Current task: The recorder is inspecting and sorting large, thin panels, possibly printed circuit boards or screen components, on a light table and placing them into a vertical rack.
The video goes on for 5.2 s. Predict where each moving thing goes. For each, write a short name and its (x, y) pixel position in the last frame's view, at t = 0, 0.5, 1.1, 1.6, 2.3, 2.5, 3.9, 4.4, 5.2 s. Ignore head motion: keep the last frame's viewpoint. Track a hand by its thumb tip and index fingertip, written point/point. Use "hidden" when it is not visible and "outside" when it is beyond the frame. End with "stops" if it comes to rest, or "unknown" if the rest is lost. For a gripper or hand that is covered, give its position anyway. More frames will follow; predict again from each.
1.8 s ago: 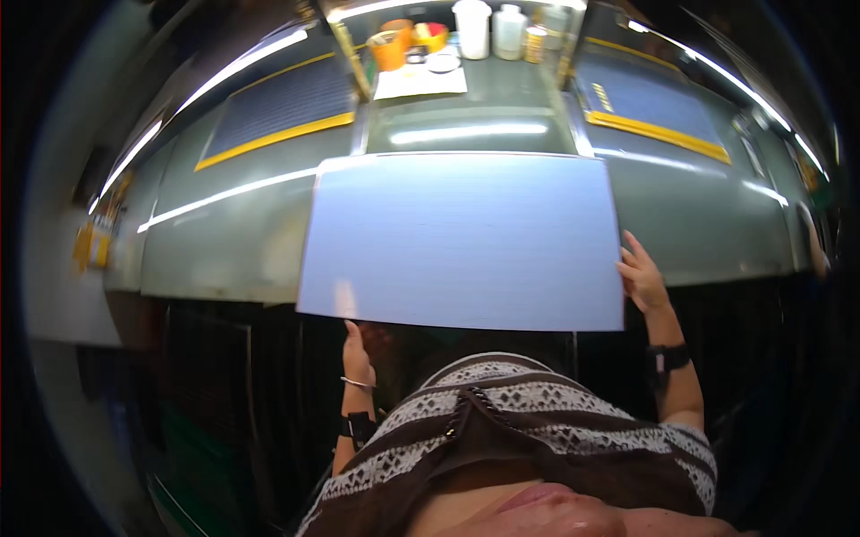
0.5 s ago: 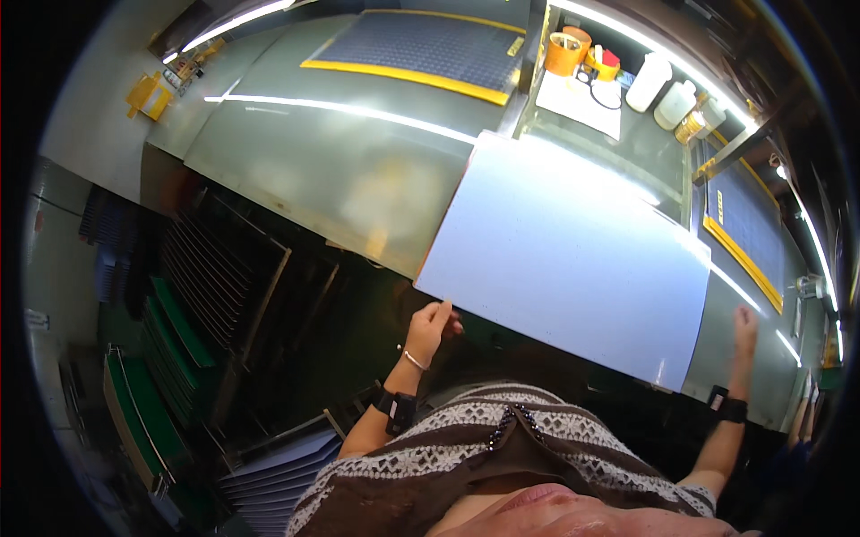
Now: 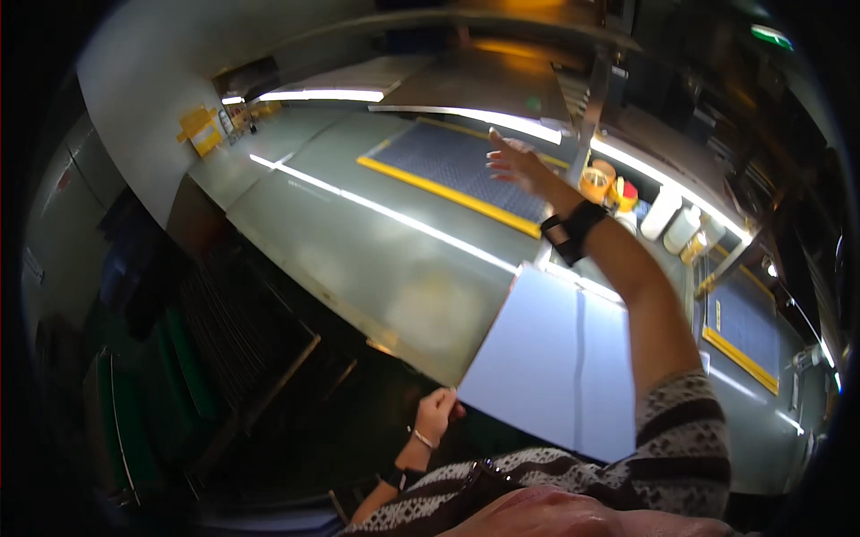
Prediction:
pale blue panel: (564, 362) (529, 382) stops
pale blue panel: (477, 83) (471, 108) (373, 297) (359, 285) (359, 204) (362, 226) (354, 295) (354, 296) (359, 289)
transparent film with dashed pattern: hidden hidden hidden hidden hidden (366, 223) (356, 293) (356, 295) (432, 151)
transparent film with dense circuit pattern: hidden (473, 109) (376, 294) (363, 283) hidden hidden hidden hidden hidden
left hand: (454, 391)/(459, 403) (368, 367)/(380, 379) (334, 340)/(338, 339) (338, 324)/(336, 323) (277, 175)/(289, 172) (291, 276)/(300, 296) (306, 330)/(341, 308) (303, 345)/(349, 317) (331, 333)/(327, 343)
right hand: (489, 131)/(495, 143) (506, 144)/(509, 141) (454, 315)/(454, 318) (445, 356)/(447, 336) (443, 214)/(438, 203) (490, 208)/(495, 199) (387, 388)/(375, 370) (392, 386)/(377, 382) (655, 114)/(645, 116)

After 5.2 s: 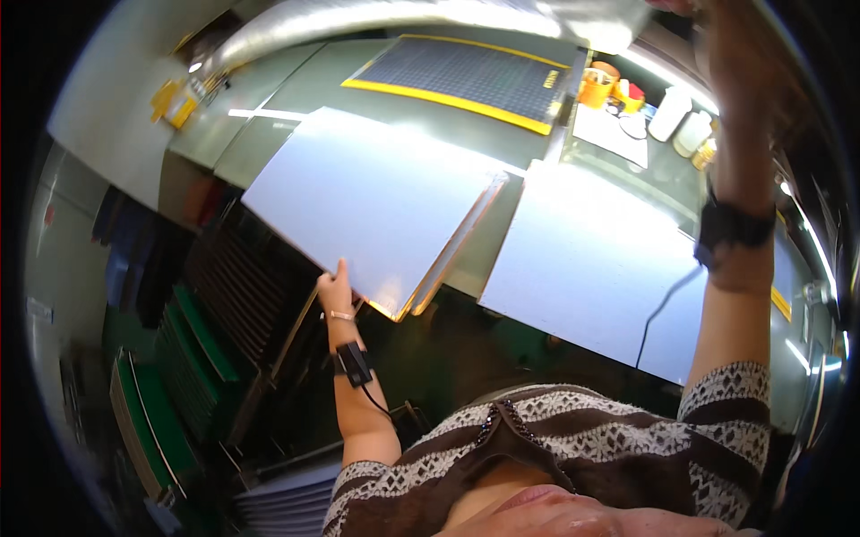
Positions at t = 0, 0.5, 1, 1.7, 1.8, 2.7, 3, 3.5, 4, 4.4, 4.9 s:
pale blue panel: (605, 268) (605, 268) (605, 268) (605, 268) (605, 268) (605, 268) (605, 268) (605, 268) (605, 268) (605, 268) (543, 254)
pale blue panel: (370, 208) (339, 192) stops
transparent film with dashed pattern: (443, 20) (556, 290) (567, 285) (577, 294) (577, 294) (554, 278) (553, 277) (572, 291) (567, 286) (570, 271) (559, 255)
left hand: (346, 260)/(344, 271) (395, 218)/(398, 222) (439, 162)/(444, 163) (448, 168)/(451, 170) (447, 167)/(449, 169) (462, 169)/(456, 151) (463, 175)/(469, 164) (471, 177)/(472, 161) (469, 178)/(469, 159) (461, 201)/(448, 177) (425, 263)/(429, 276)
right hand: outside (668, 334)/(671, 325) (669, 388)/(668, 391) (668, 388)/(670, 395) (668, 388)/(670, 395) (672, 398)/(674, 406) (675, 397)/(677, 406) (699, 301)/(701, 281) (696, 273)/(699, 257) (682, 403)/(688, 377) (595, 342)/(600, 313)

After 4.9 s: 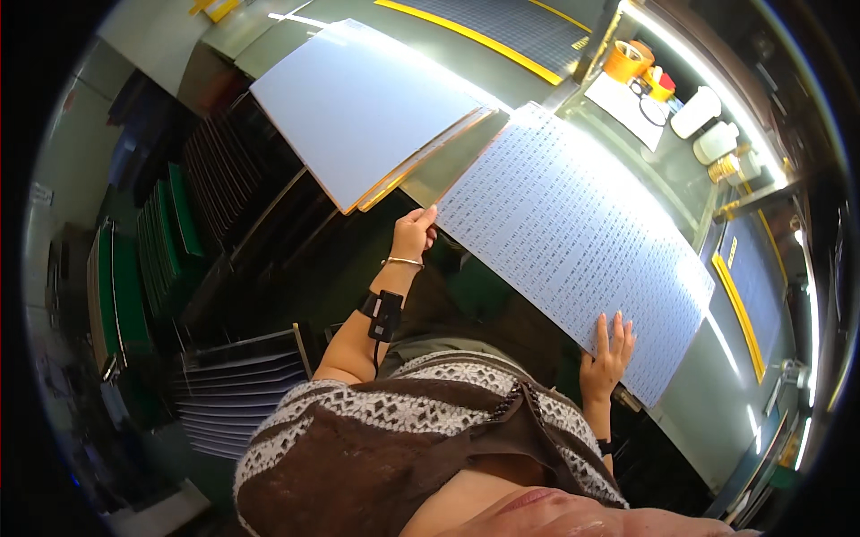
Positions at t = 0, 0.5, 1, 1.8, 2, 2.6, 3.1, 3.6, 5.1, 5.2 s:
pale blue panel: (578, 242) (681, 222) (597, 222) (566, 268) stops
pale blue panel: (363, 110) (361, 107) (341, 95) outside (293, 75) (333, 113) (347, 109) (367, 108) (315, 77) (315, 77)
transparent film with dense circuit pattern: hidden hidden hidden hidden (278, 82) (330, 114) (334, 109) outside (604, 267) (603, 266)
left hand: (436, 206)/(435, 221) (321, 169)/(320, 196) (350, 153)/(356, 176) (176, 154)/(249, 90) (239, 112)/(279, 85) (307, 153)/(329, 141) (287, 153)/(320, 138) (325, 153)/(332, 156) (537, 51)/(540, 54) (532, 50)/(534, 54)
right hand: (587, 346)/(602, 319) (806, 264)/(814, 247) (657, 191)/(648, 192) outside (418, 115)/(365, 117) (387, 253)/(369, 225) (394, 136)/(391, 129) outside (618, 438)/(614, 446) (618, 437)/(613, 445)

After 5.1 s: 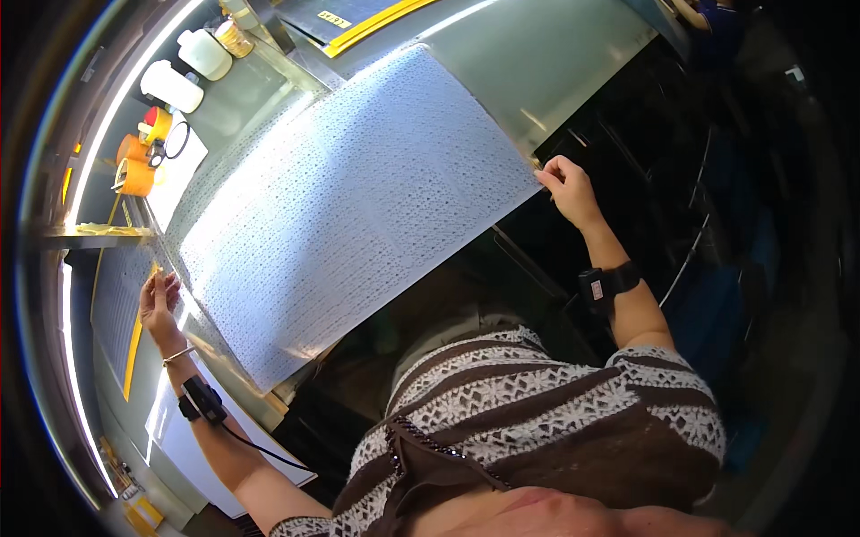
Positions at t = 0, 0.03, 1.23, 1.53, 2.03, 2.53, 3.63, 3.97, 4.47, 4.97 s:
pale blue panel: (356, 215) (356, 215) (356, 215) (356, 215) (356, 215) (356, 215) (359, 215) (368, 232) (292, 217) hidden
transparent film with dense circuit pattern: (343, 215) (342, 214) (339, 239) (335, 240) (348, 240) (366, 231) (347, 240) (357, 257) (277, 273) hidden
left hand: (156, 272)/(159, 265) (156, 275)/(159, 269) (202, 286)/(179, 285) (201, 275)/(185, 271) (207, 280)/(191, 275) (214, 286)/(191, 280) (296, 382)/(314, 378) (312, 392)/(326, 389) (276, 456)/(283, 443) (209, 512)/(226, 534)
right hand: (545, 170)/(554, 174) (543, 171)/(552, 175) (565, 163)/(572, 167) (572, 165)/(579, 170) (566, 157)/(558, 134) (458, 48)/(439, 33) (554, 150)/(568, 141) (570, 184)/(554, 179) (574, 124)/(544, 99) unknown

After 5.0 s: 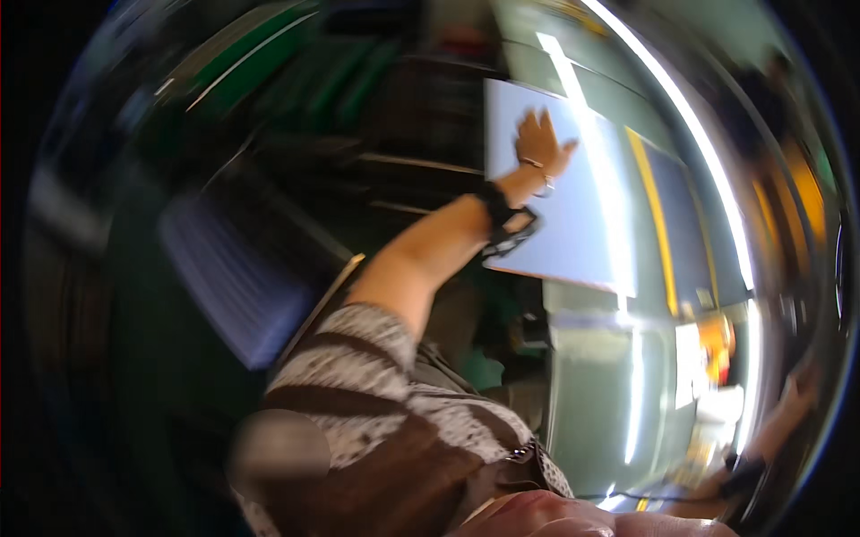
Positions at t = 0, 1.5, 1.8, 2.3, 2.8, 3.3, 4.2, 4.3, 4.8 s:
pale blue panel: (558, 195) (372, 174) (365, 189) (347, 186) (333, 181) (333, 182) (330, 191) (320, 194) hidden
left hand: (575, 141)/(544, 111) (310, 198)/(293, 205) (313, 207)/(299, 213) (313, 212)/(305, 216) (320, 211)/(314, 214) (319, 212)/(313, 214) (320, 211)/(311, 217) (317, 205)/(306, 215) (304, 198)/(298, 201)
right hand: (798, 370)/(812, 359) (401, 171)/(404, 169) (394, 182)/(395, 180) (377, 187)/(381, 185) (361, 187)/(364, 184) (362, 186)/(366, 184) (349, 192)/(352, 188) (335, 200)/(345, 188) (451, 248)/(445, 230)

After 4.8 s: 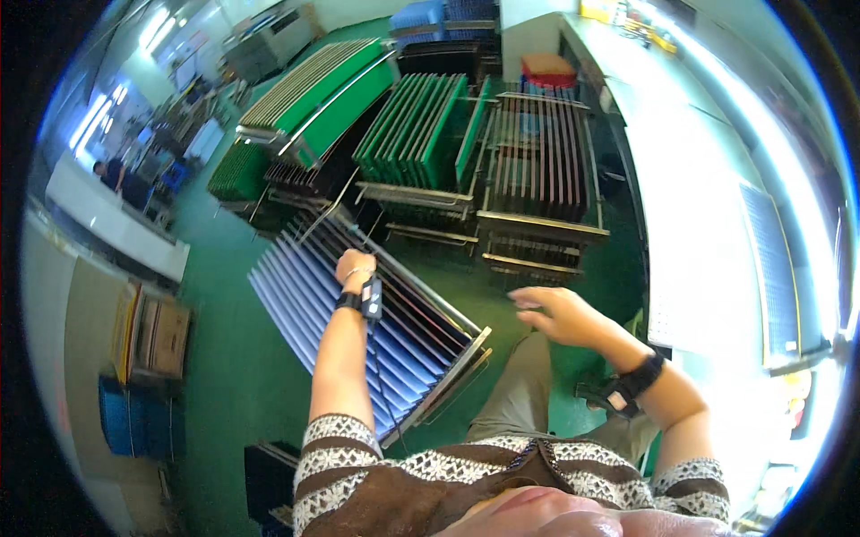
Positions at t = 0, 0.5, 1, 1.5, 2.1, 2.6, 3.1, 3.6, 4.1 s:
pale blue panel with patterned film: (692, 255) (692, 255) (692, 255) (692, 255) (692, 255) (692, 255) (692, 255) (693, 264) (702, 275)
pale blue panel: (383, 309) (362, 253) (705, 215) (736, 433) (760, 437) (709, 534) (664, 510) (697, 514) (697, 514)
left hand: (366, 257)/(361, 261) (232, 130)/(239, 148) (558, 236)/(547, 253) (652, 493)/(647, 502) (676, 479)/(669, 484) unknown
right hand: (524, 316)/(517, 294) (559, 237)/(550, 231) (784, 272)/(770, 259) unknown

